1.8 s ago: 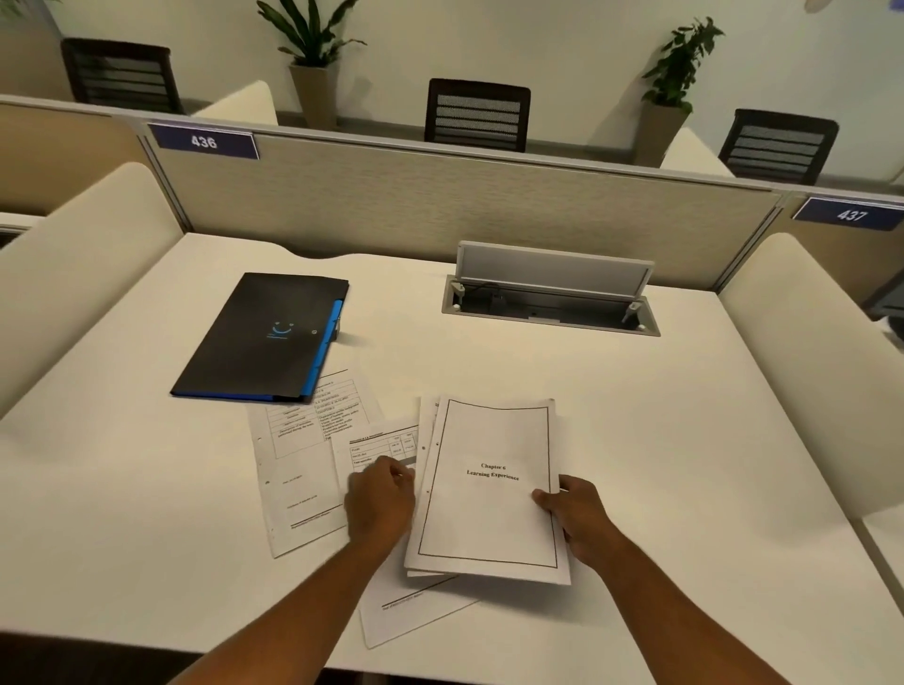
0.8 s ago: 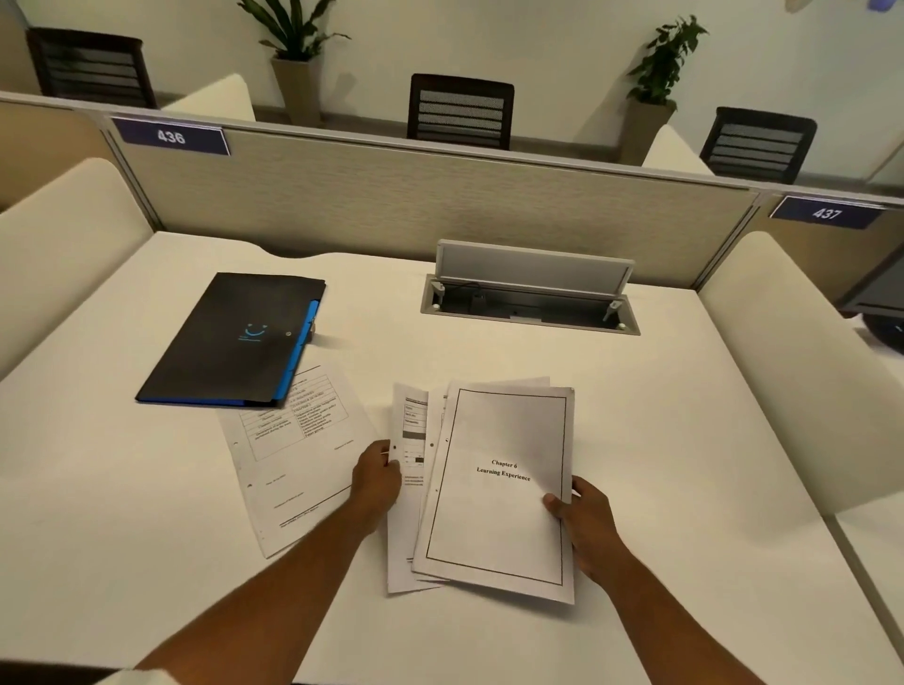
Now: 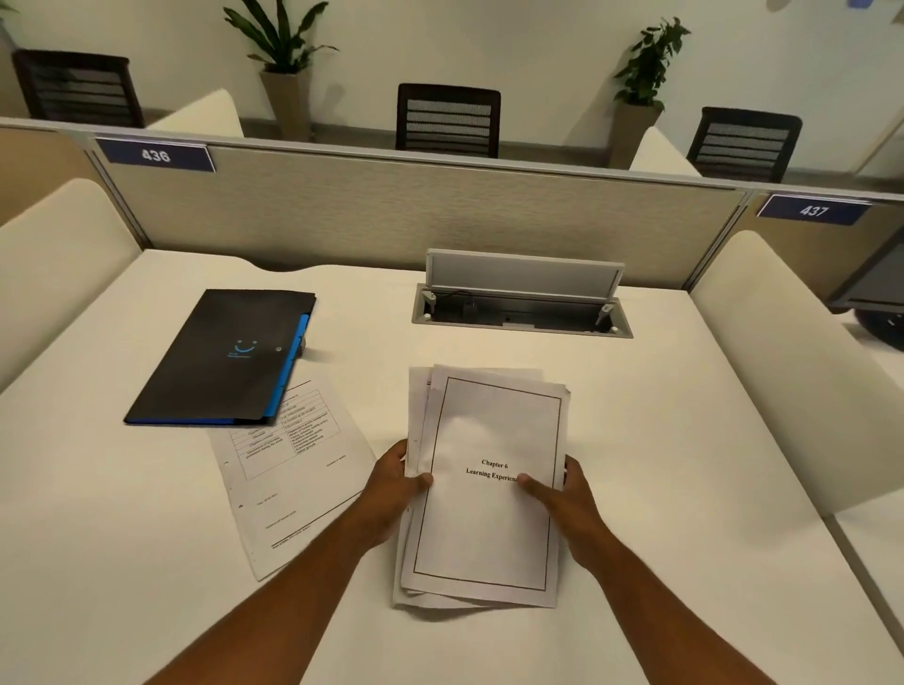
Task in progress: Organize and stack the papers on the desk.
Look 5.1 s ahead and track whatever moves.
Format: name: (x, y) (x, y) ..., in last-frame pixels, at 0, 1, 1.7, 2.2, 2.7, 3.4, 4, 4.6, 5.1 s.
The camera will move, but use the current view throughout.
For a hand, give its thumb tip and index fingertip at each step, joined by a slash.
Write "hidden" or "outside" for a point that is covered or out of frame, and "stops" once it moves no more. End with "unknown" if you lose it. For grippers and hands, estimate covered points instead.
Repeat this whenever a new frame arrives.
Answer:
stack of papers with bordered title page: (489, 482) (491, 428) (491, 428) (501, 411) (469, 437) (476, 430) (480, 430) (486, 415) (488, 436)
left hand: (432, 479)/(433, 447) (438, 400)/(425, 383) (444, 409)/(437, 398) (426, 436)/(417, 427) (381, 413)/(365, 398) (401, 429)/(380, 410) (409, 440)/(380, 418) (398, 417)/(378, 400) (417, 442)/(399, 421)
right hand: (517, 478)/(540, 459) (530, 419)/(558, 393) (528, 423)/(543, 405) (534, 438)/(547, 415) (543, 439)/(547, 420) (552, 451)/(568, 427) (574, 444)/(563, 393) (562, 438)/(566, 427) (551, 466)/(553, 456)

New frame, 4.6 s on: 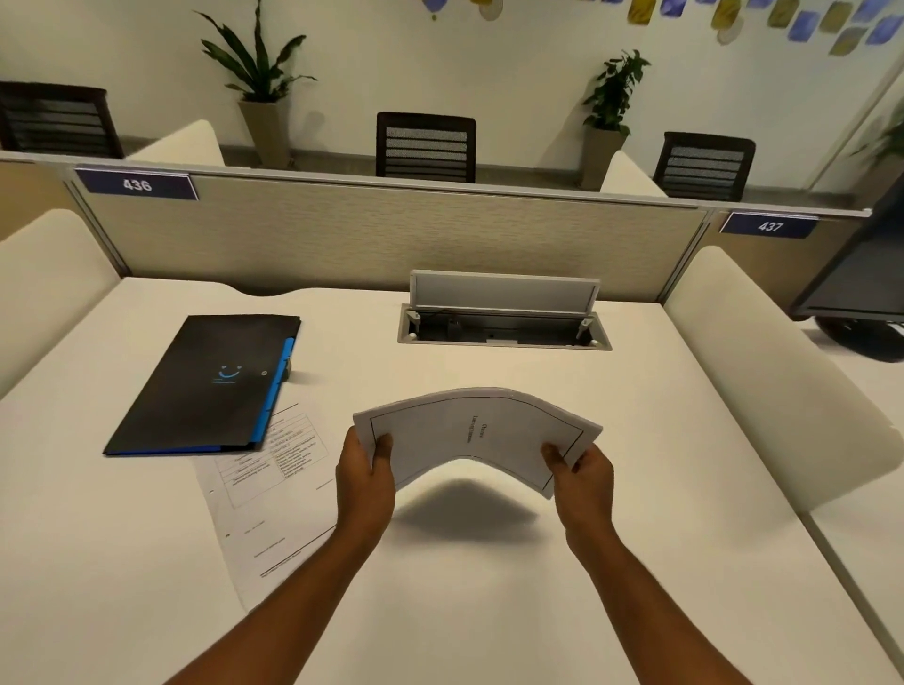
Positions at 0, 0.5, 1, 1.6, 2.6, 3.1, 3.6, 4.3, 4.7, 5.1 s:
stack of papers with bordered title page: (475, 429) (477, 450) (490, 419) (484, 433) (472, 436) (474, 457) (486, 478) (480, 508) (476, 506) (456, 512)
printed sheet with text box and signature lines: (271, 496) (271, 496) (271, 496) (271, 496) (271, 496) (282, 491) (382, 504) (394, 489) (393, 503) hidden
left hand: (389, 435)/(367, 419) (407, 459)/(389, 439) (431, 469)/(421, 456) (425, 408)/(427, 396) (418, 425)/(408, 406) (327, 516)/(274, 493) (385, 550)/(390, 505) (379, 529)/(362, 514) (381, 515)/(384, 514) (401, 519)/(396, 506)
right hand: (549, 449)/(553, 438) (540, 478)/(541, 468) (536, 436)/(549, 424) (527, 419)/(549, 397) (505, 463)/(509, 452) (507, 483)/(510, 469) (513, 504)/(516, 492) (512, 526)/(512, 517) (506, 529)/(507, 517) (489, 530)/(492, 511)

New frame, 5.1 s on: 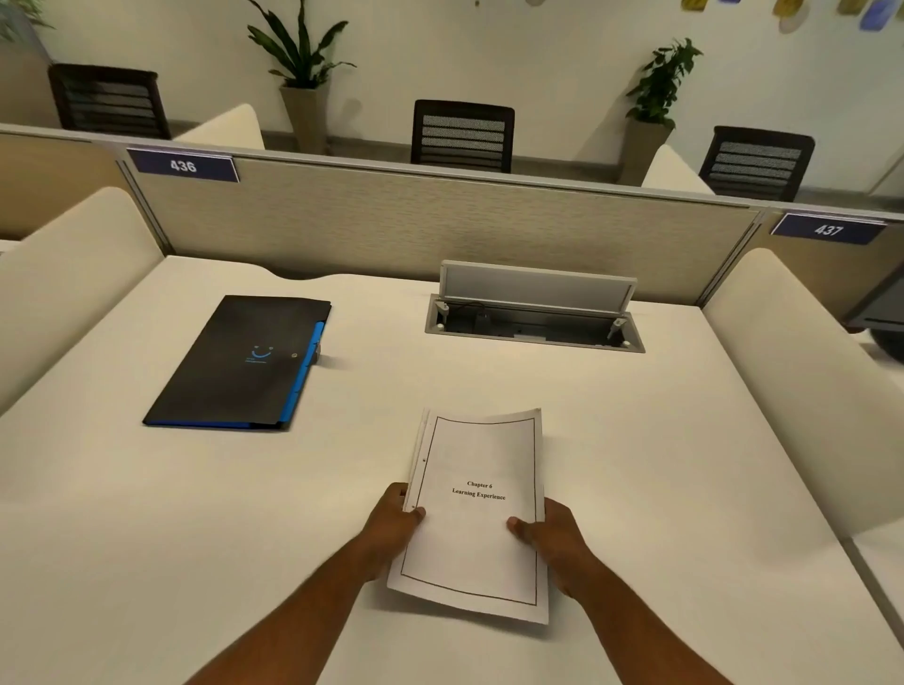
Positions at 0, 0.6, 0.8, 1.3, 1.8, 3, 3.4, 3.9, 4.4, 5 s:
stack of papers with bordered title page: (476, 506) (486, 476) (497, 426) (495, 441) (512, 410) (479, 451) (477, 456) (479, 440) (501, 427) (500, 437)
left hand: (421, 509)/(416, 495) (422, 484)/(425, 449) (434, 431)/(434, 408) (435, 417)/(431, 407) (431, 438)/(393, 438) (394, 446)/(382, 426) (407, 454)/(381, 429) (405, 434)/(380, 419) (398, 449)/(391, 432) (435, 425)/(435, 414)
right hand: (509, 526)/(512, 508) (520, 476)/(531, 459) (531, 444)/(550, 430) (542, 433)/(568, 418) (541, 440)/(555, 423) (549, 458)/(562, 444) (558, 450)/(559, 411) (557, 452)/(643, 431) (556, 442)/(564, 425) (557, 428)/(578, 409)

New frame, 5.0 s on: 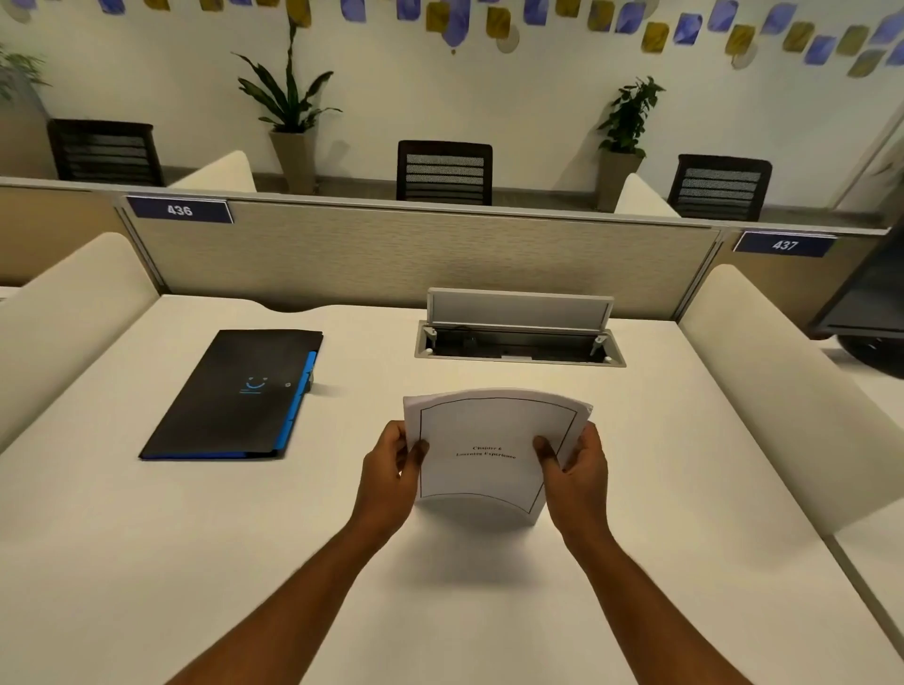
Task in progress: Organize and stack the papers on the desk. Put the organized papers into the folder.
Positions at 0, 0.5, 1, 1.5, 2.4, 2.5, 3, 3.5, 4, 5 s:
stack of papers with bordered title page: (486, 449) (487, 445) (491, 443) (501, 456) (558, 495) stops
black and blue expanding folder: (240, 391) (240, 391) (240, 391) (240, 391) (240, 391) (240, 391) (240, 391) (240, 391) (240, 391) (264, 407)
left hand: (424, 440)/(424, 430) (423, 447)/(424, 433) (421, 457)/(427, 442) (431, 478)/(437, 477) (513, 504)/(508, 502) (513, 502)/(505, 497) (494, 496)/(488, 504) (415, 482)/(416, 490) (257, 430)/(261, 439) (203, 414)/(182, 430)
right hand: (540, 438)/(558, 419) (539, 413)/(554, 372) (536, 469)/(535, 457) (548, 491)/(555, 480) (607, 513)/(618, 511) (606, 513)/(618, 510) (611, 490)/(637, 491) (529, 472)/(540, 479) (368, 444)/(374, 449) (307, 419)/(310, 428)

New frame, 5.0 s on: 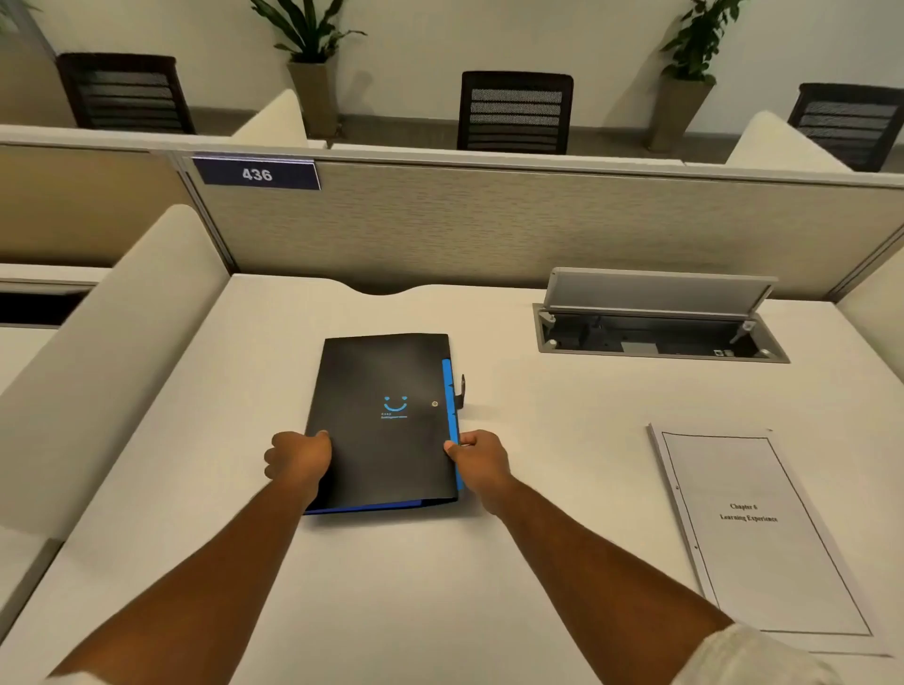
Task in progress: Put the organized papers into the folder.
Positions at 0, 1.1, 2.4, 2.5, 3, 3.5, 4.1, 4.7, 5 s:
black and blue expanding folder: (384, 418) (560, 551) (572, 561) (577, 562) (583, 559) (600, 556) (603, 555) (581, 556) (582, 555)
left hand: (325, 434)/(300, 450) (514, 574)/(485, 583) (625, 552)/(613, 498) (619, 547)/(621, 490) (667, 531)/(599, 503) (715, 552)/(609, 502) (635, 550)/(604, 499) (644, 554)/(612, 508) (646, 554)/(616, 514)
right hand: (447, 439)/(450, 450) (643, 571)/(661, 577) (659, 566)/(660, 584) (661, 570)/(671, 589) (674, 555)/(688, 582) (680, 565)/(660, 559) (704, 529)/(697, 530) (774, 558)/(849, 562) (780, 560)/(848, 560)

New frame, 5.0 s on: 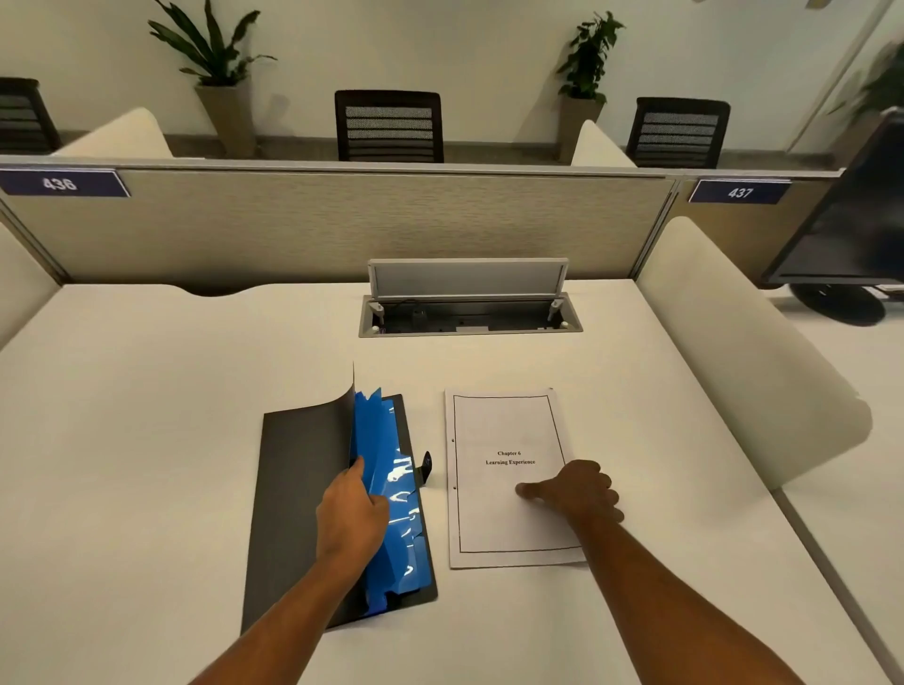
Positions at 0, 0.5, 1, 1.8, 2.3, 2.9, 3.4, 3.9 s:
stack of papers with bordered title page: (513, 473) (515, 475) (516, 474) (451, 459) (410, 463) (389, 462) (390, 464) (389, 471)
black and blue expanding folder: (339, 506) (338, 507) (340, 508) (332, 510) (332, 508) (353, 500) (357, 496) (365, 495)
left hand: (379, 494)/(363, 463) (374, 494)/(360, 463) (361, 496)/(358, 458) (339, 490)/(336, 444) (342, 489)/(330, 444) (361, 470)/(341, 430) (356, 470)/(335, 426) (367, 476)/(351, 430)
right hand: (516, 491)/(582, 487) (520, 483)/(585, 478) (553, 486)/(556, 483) (493, 452)/(492, 445) (452, 455)/(451, 445) (407, 470)/(412, 456) (404, 475)/(417, 454) (380, 493)/(393, 478)

